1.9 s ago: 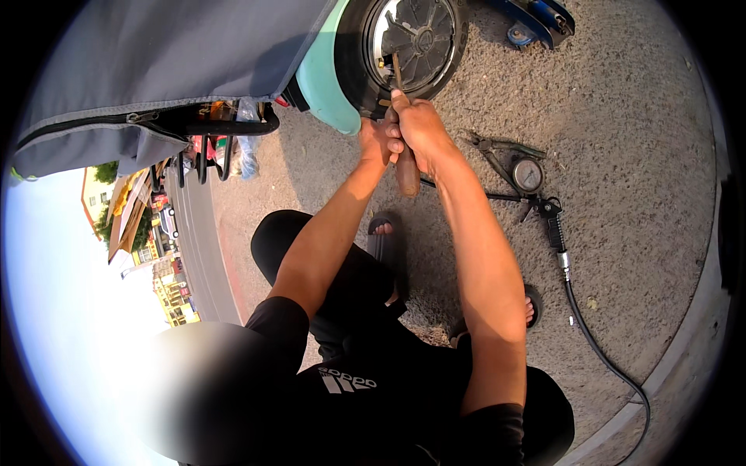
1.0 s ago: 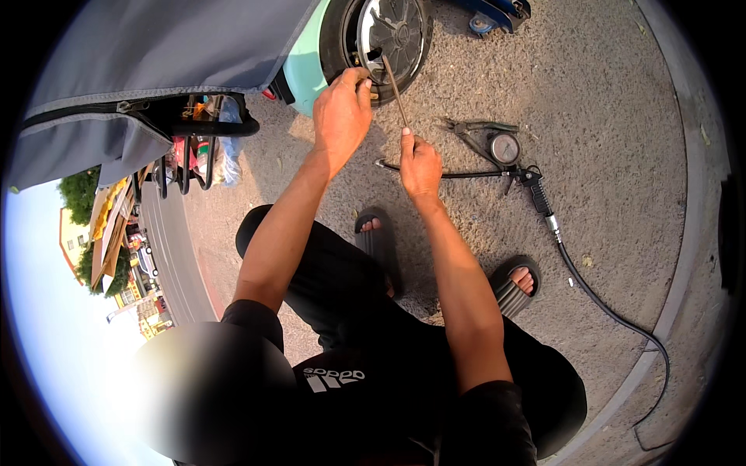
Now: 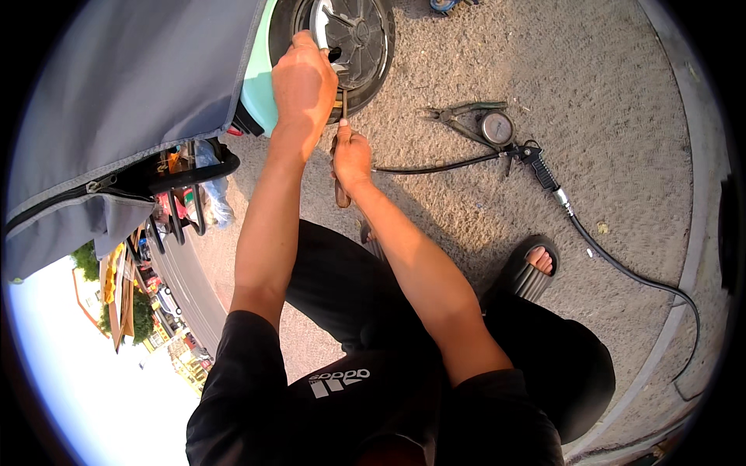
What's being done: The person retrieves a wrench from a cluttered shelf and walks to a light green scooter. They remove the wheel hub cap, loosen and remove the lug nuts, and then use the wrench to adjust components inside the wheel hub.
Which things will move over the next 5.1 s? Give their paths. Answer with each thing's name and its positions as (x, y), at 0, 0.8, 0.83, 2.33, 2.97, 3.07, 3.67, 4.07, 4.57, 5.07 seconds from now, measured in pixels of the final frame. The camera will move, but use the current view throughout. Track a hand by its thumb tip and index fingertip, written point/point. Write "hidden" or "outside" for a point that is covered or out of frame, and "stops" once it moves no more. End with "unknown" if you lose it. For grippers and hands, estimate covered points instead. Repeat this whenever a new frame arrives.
wooden-handled screwdriver: (344, 126) (471, 108) (472, 111) (434, 123) (509, 97) stops
round gray hub cap: (352, 38) (525, 97) (526, 102) (471, 53) stops
left hand: (323, 55)/(310, 52) (450, 118)/(438, 109) (447, 125)/(434, 116) (439, 166)/(426, 147) (437, 318)/(433, 301) (410, 380)/(411, 359) (187, 316)/(199, 306) (293, 363)/(290, 363) unknown
right hand: (341, 119)/(333, 147) (461, 99)/(455, 113) (462, 102)/(455, 115) (449, 123)/(450, 126) (515, 235)/(519, 228) (541, 311)/(543, 306) outside/(538, 465) unknown

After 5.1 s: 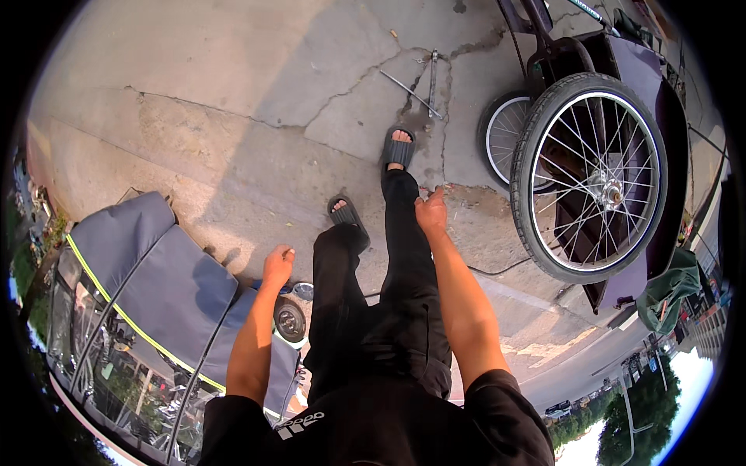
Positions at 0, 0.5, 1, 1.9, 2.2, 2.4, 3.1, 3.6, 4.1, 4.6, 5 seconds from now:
flat steel tire lever: (432, 82) (432, 82) (425, 84) (404, 149) (393, 171) (378, 208) (318, 277) (323, 280) (312, 276) stops
thin L-shaped socket wrench: (409, 92) (409, 92) (413, 94) (401, 157) (392, 181) (379, 216) (320, 278) (328, 279) (318, 274) (321, 284) (321, 284)
small metal valve core tool: (421, 59) (421, 59) hidden hidden hidden hidden hidden (339, 348) (336, 334) (313, 338) (306, 332)
left hand: (291, 251)/(288, 248) (410, 72)/(416, 65) (412, 67)/(411, 63) (368, 350)/(372, 354) (367, 321)/(373, 323) (393, 347)/(399, 343) (337, 365)/(343, 365) (338, 349)/(338, 346) (335, 335)/(336, 333) (315, 338)/(313, 337) (308, 333)/(306, 330)
right hand: (418, 199)/(437, 187) (422, 115)/(442, 104) (422, 112)/(432, 111) (413, 157)/(424, 158) (411, 183)/(421, 181) (393, 218)/(398, 217) (328, 283)/(331, 275) (335, 288)/(341, 283) (326, 282)/(322, 276) (313, 336)/(312, 335) (308, 332)/(308, 330)

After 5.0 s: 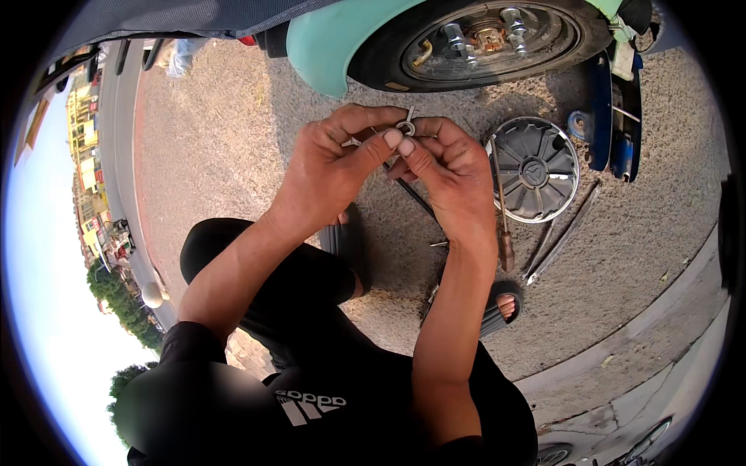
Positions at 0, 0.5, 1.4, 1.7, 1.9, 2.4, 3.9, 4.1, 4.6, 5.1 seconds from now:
small metal valve core tool: (404, 128) (412, 92) (394, 84) (395, 71) (397, 68) (400, 63) (391, 56) (374, 60) (401, 65) (398, 66)
left hand: (394, 139)/(400, 121) (413, 121)/(417, 83) (380, 103)/(383, 78) (386, 86)/(379, 78) (393, 84)/(384, 77) (393, 83)/(385, 73) (382, 54)/(383, 80) (365, 54)/(376, 76) (407, 75)/(397, 75) (411, 74)/(395, 71)
right hand: (399, 140)/(398, 132) (417, 100)/(411, 96) (433, 51)/(420, 57) (430, 32)/(413, 41) (429, 31)/(412, 41) (427, 31)/(413, 45) (409, 33)/(395, 53) (391, 41)/(383, 60) (413, 44)/(396, 58) (411, 44)/(400, 49)

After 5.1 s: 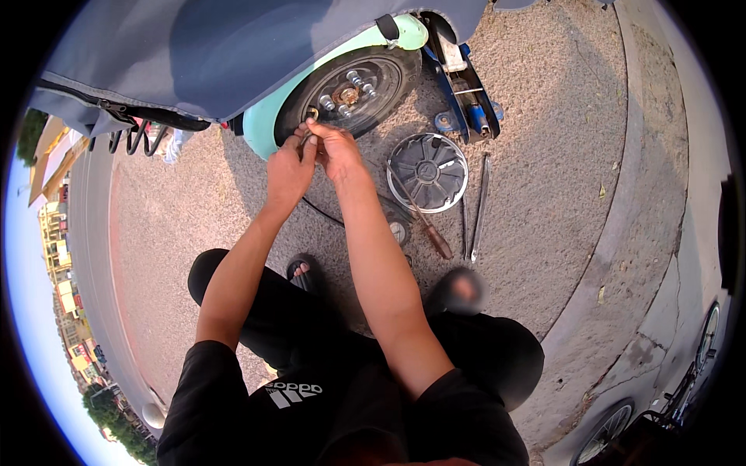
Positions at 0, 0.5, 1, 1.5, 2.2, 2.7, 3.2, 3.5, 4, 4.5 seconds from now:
small metal valve core tool: (305, 134) (307, 133) (304, 130) (306, 134) (302, 132) (305, 135) (307, 137) (309, 141) (328, 165) (386, 175)
left hand: (313, 135)/(306, 139) (306, 131)/(317, 148) (308, 134)/(310, 148) (308, 140)/(295, 150) (302, 141)/(290, 151) (306, 142)/(292, 153) (302, 143)/(295, 150) (300, 147)/(296, 151) (324, 157)/(312, 161) (388, 235)/(378, 227)
right hand: (310, 119)/(306, 125) (312, 119)/(306, 124) (311, 119)/(307, 126) (310, 120)/(308, 127) (307, 120)/(305, 126) (309, 119)/(308, 123) (313, 117)/(311, 124) (309, 120)/(309, 129) (330, 133)/(323, 154) (464, 174)/(459, 182)

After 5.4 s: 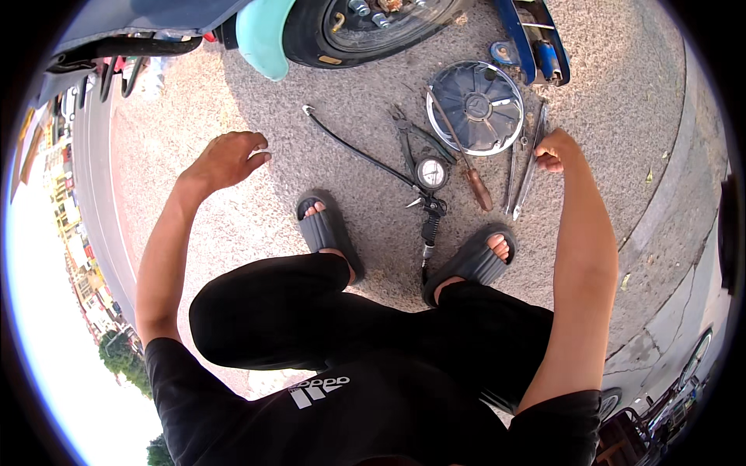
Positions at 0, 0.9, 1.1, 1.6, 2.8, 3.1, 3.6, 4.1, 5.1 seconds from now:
flat steel tire lever: (532, 161) (549, 171) (564, 183) (393, 104) (355, 75) (376, 67) (378, 69) (365, 76) (358, 95)
scooter wheel with black tire: (375, 17) (375, 17) (374, 12) (355, 17) outside stops
left hand: (265, 156)/(259, 149) (323, 59)/(306, 35) (318, 53)/(290, 30) (328, 53)/(310, 26) (319, 44)/(303, 34) (329, 43)/(299, 31) (329, 48)/(301, 32) (320, 48)/(299, 37) (312, 51)/(299, 39)
right hand: (536, 152)/(540, 153) (551, 166)/(559, 166) (561, 177)/(561, 185) (421, 125)/(438, 142) (354, 92)/(375, 111) (376, 70)/(398, 94) (375, 80)/(396, 104) (359, 79)/(379, 107) (348, 95)/(365, 119)

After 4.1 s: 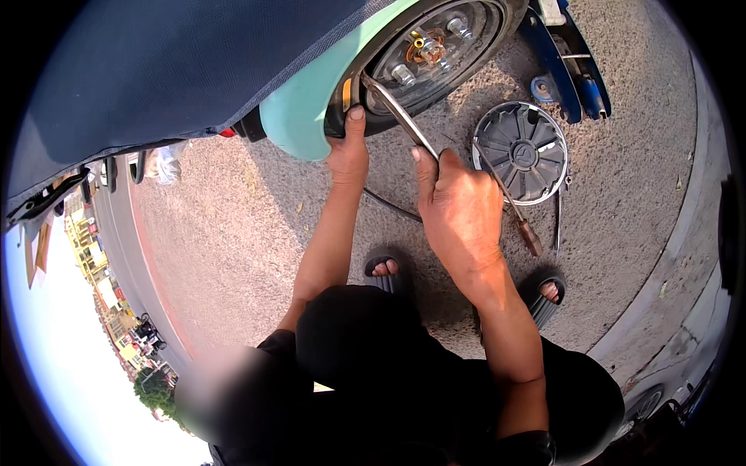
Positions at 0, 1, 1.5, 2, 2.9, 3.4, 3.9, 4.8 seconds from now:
flat steel tire lever: (429, 151) (414, 168) (427, 134) (430, 177) (533, 235) (515, 243) (516, 260) hidden
thin L-shaped socket wrench: (558, 221) (558, 221) (558, 221) (558, 221) (558, 221) (558, 221) (558, 201) (432, 308)
scooter wheel with black tire: (424, 52) (425, 57) (422, 56) (426, 53) (432, 70) (423, 95) (409, 95) (409, 95)
left hand: (359, 105)/(329, 90) (350, 109)/(329, 92) (374, 116)/(344, 93) (373, 127)/(353, 101) (372, 105)/(353, 71) (363, 111)/(353, 76) (357, 194)/(349, 147) (466, 292)/(451, 292)
right hand: (420, 153)/(443, 182) (405, 167)/(427, 195) (419, 146)/(443, 175) (424, 181)/(442, 189) (529, 250)/(530, 251) (521, 257)/(526, 267) (559, 218)/(568, 221) (463, 311)/(493, 293)

